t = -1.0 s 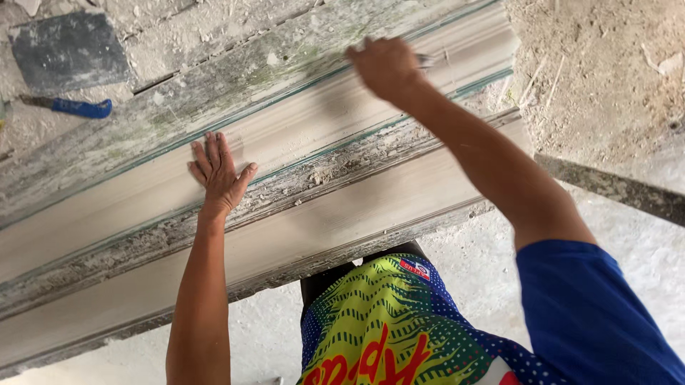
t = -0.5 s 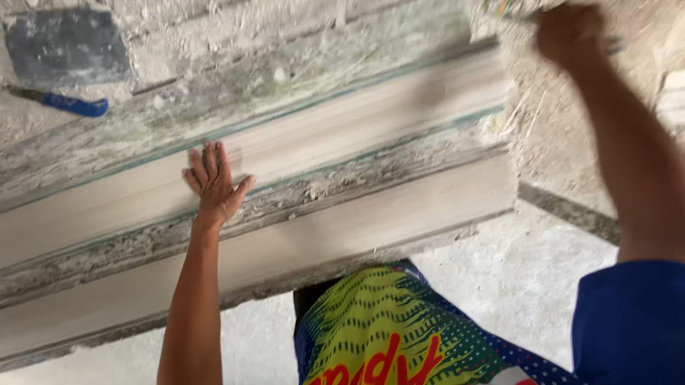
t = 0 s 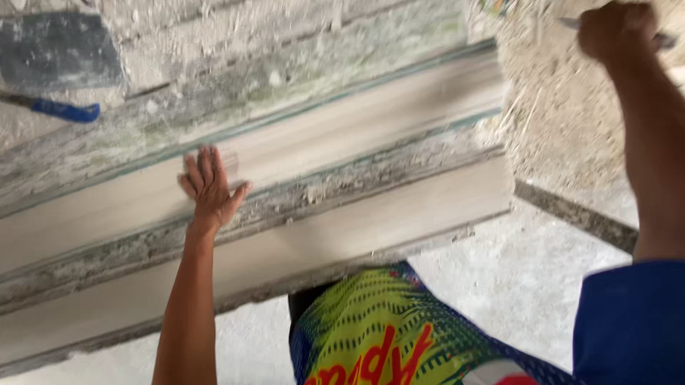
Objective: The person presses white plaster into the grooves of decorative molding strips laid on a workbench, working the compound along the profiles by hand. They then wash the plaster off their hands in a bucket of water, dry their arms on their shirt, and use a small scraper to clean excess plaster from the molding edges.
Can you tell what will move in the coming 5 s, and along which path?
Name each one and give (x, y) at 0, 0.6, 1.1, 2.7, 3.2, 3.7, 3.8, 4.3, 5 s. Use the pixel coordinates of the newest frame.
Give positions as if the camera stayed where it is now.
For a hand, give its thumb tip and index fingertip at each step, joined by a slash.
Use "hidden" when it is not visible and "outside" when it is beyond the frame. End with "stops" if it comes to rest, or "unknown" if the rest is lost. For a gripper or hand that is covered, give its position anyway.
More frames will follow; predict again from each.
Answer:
small metal scraper: (619, 32) (483, 34) (271, 77) (8, 148) outside outside outside outside outside
left hand: (254, 186)/(215, 148) (256, 182)/(213, 147) (214, 179)/(169, 161) (29, 284)/outside outside outside outside outside outside
right hand: (557, 32)/(571, 37) (470, 45)/(436, 43) (267, 93)/(245, 98) (6, 166)/(1, 153) outside outside outside outside outside

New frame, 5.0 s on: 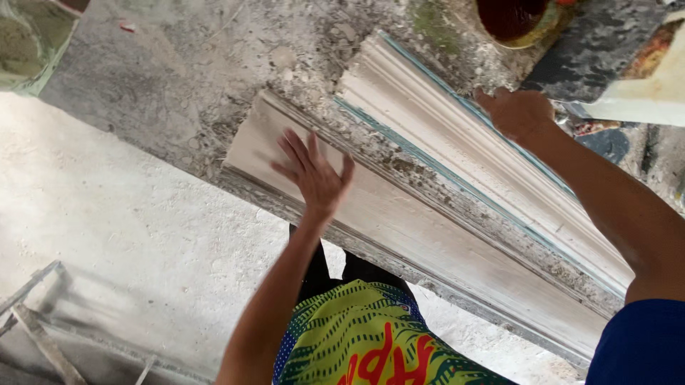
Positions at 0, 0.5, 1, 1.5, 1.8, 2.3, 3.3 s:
small metal scraper: (512, 102) (489, 93) (436, 59) (380, 22) (135, 54) (178, 6) (261, 174)
left hand: (353, 156)/(311, 135) (336, 137)/(297, 113) (336, 136)/(296, 112) (350, 165)/(329, 132) (173, 142)/(148, 116) (86, 82)/(94, 81) (69, 74)/(61, 73)

